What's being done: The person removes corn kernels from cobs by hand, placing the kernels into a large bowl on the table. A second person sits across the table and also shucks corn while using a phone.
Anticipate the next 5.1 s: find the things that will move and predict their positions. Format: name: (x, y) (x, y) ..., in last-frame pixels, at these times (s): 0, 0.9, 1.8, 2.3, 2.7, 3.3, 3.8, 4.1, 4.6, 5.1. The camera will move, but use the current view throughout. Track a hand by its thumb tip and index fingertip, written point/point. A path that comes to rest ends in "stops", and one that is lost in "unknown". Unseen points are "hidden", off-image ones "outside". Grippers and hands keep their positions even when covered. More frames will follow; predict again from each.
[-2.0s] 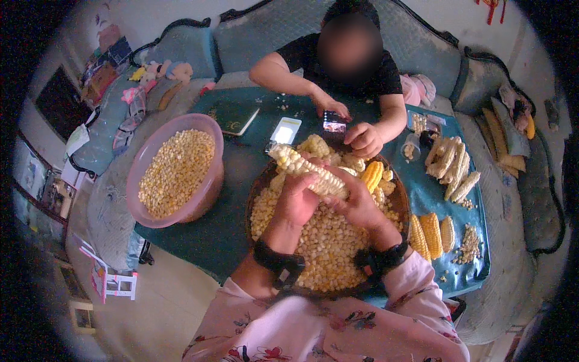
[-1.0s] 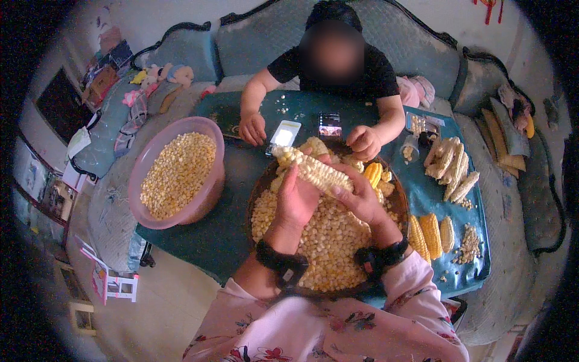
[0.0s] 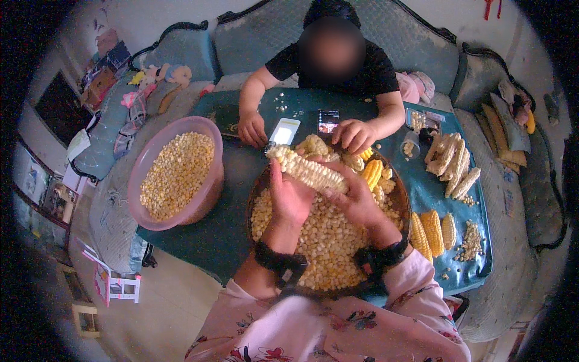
white corn cob: (308, 170) (321, 171) (368, 177) (361, 186) (357, 177) (355, 180) (354, 177) (351, 174) (347, 168) (342, 187)
left hand: (271, 160)/(301, 150) (293, 160)/(298, 145) (354, 201)/(346, 191) (333, 184)/(336, 192) (337, 186)/(339, 179) (324, 178)/(338, 186) (337, 186)/(344, 183) (319, 173)/(334, 178) (345, 191)/(331, 159) (341, 199)/(337, 169)
right hand: (325, 192)/(326, 166) (342, 179)/(342, 163) (382, 157)/(377, 143) (370, 160)/(373, 147) (375, 147)/(369, 142) (367, 156)/(376, 145) (368, 151)/(371, 143) (367, 154)/(373, 145) (367, 158)/(361, 137) (353, 169)/(339, 157)

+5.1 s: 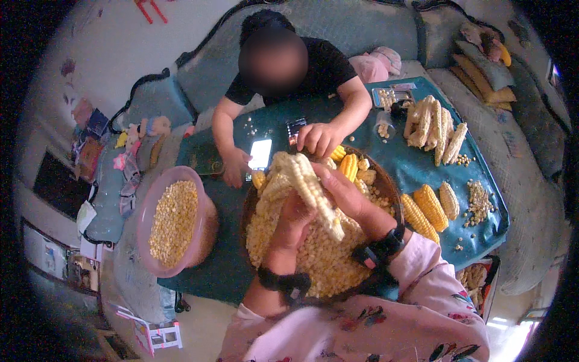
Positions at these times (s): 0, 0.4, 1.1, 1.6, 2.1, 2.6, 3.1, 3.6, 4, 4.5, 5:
white corn cob: (315, 195) (314, 193) (313, 187) (323, 190) (327, 191) (335, 187) (334, 189) (344, 180) (346, 178) (343, 184) (346, 171)
left hand: (315, 207)/(307, 178) (293, 195)/(304, 173) (284, 170)/(300, 157) (292, 171)/(312, 160) (302, 171)/(317, 163) (312, 171)/(331, 166) (319, 171)/(335, 169) (320, 173)/(337, 171) (332, 179)/(340, 179) (323, 174)/(339, 176) (339, 180)/(338, 179)
right hand: (318, 175)/(305, 166) (308, 193)/(307, 159) (310, 190)/(312, 154) (318, 170)/(318, 146) (321, 175)/(326, 151) (338, 154)/(329, 143) (331, 167)/(328, 153) (358, 139)/(346, 135) (350, 148)/(352, 139) (348, 159)/(353, 144) (352, 143)/(352, 140)

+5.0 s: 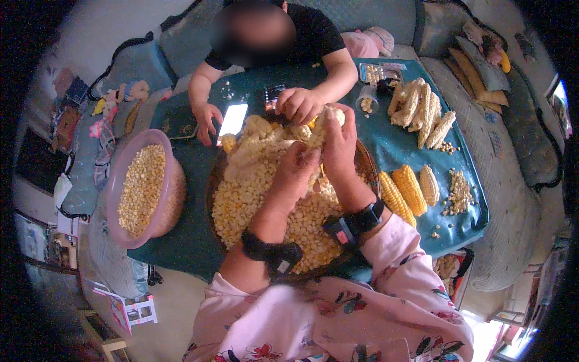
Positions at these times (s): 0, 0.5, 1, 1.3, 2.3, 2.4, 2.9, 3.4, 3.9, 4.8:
white corn cob: (321, 140) (321, 147) (323, 144) (314, 151) (311, 164) (311, 166) (318, 171) (314, 171) (316, 162) (243, 159)
left hand: (313, 149)/(312, 148) (291, 144)/(305, 149) (299, 147)/(303, 146) (295, 147)/(302, 144) (322, 162)/(302, 143) (322, 162)/(304, 151) (312, 157)/(310, 160) (311, 156)/(307, 157) (299, 159)/(296, 158) (213, 143)/(236, 138)
right hand: (331, 111)/(331, 109) (346, 109)/(339, 106) (347, 105)/(341, 104) (332, 109)/(324, 105) (321, 116)/(301, 117) (320, 118)/(300, 120) (324, 113)/(299, 122) (316, 117)/(295, 123) (335, 110)/(307, 115) (275, 161)/(274, 163)

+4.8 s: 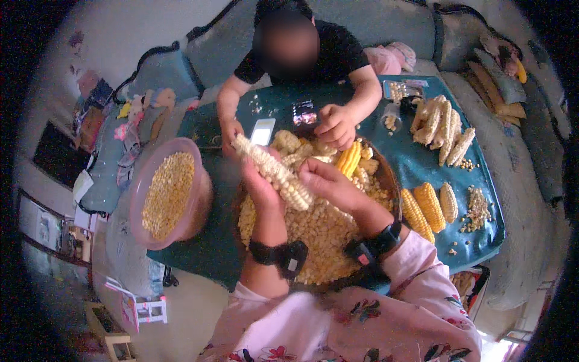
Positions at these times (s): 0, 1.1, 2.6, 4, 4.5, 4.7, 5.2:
white corn cob: (273, 172) (288, 176) (273, 171) (275, 167) (276, 178) (266, 175) (274, 178)
left hand: (245, 155)/(267, 152) (269, 150)/(287, 150) (240, 154)/(262, 151) (276, 162)/(271, 153) (240, 160)/(261, 156) (234, 159)/(256, 160) (238, 160)/(260, 152)
right hand: (304, 175)/(302, 178) (310, 175)/(299, 180) (295, 185)/(298, 176) (301, 172)/(296, 182) (305, 162)/(298, 172) (295, 179)/(293, 181) (306, 166)/(304, 180)

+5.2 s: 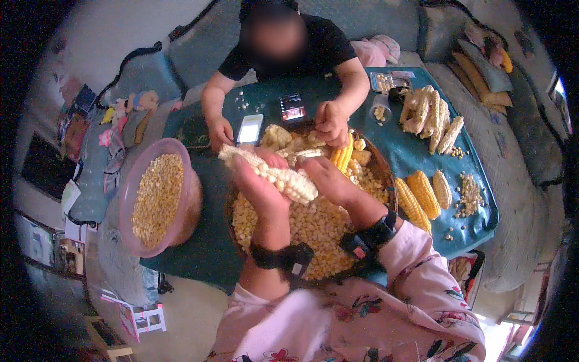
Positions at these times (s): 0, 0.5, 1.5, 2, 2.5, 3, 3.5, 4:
white corn cob: (270, 174) (266, 167) (270, 172) (267, 170) (278, 173) (265, 169) (287, 169) (322, 149)
left hand: (231, 157)/(253, 147) (241, 155)/(253, 148) (230, 155)/(256, 152) (236, 152)/(250, 149) (246, 154)/(262, 145) (233, 156)/(252, 152) (255, 144)/(278, 141) (313, 149)/(304, 129)
right hand: (301, 160)/(298, 175) (290, 172)/(288, 176) (298, 168)/(303, 167) (291, 177)/(291, 169) (303, 163)/(308, 173) (295, 175)/(294, 164) (305, 158)/(304, 164) (322, 144)/(312, 143)

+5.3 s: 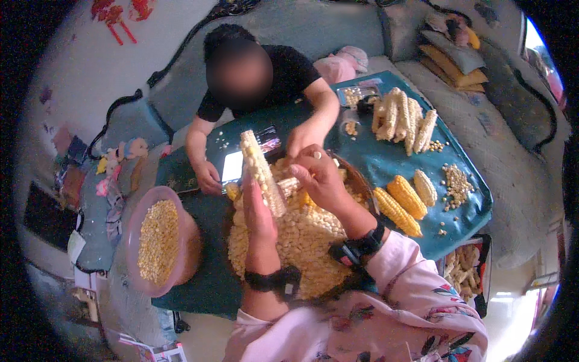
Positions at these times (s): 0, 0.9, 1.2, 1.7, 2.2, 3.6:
white corn cob: (262, 174) (270, 169) (263, 167) (292, 170) (291, 168) (304, 167)
left hand: (250, 180)/(252, 165) (255, 173)/(271, 174) (249, 178)/(258, 167) (284, 180)/(284, 162) (279, 178)/(283, 161) (303, 184)/(295, 164)
right hand: (293, 169)/(293, 169) (433, 162)/(417, 148) (330, 137)/(322, 145) (298, 142)/(291, 154) (298, 148)/(288, 149) (322, 134)/(300, 146)

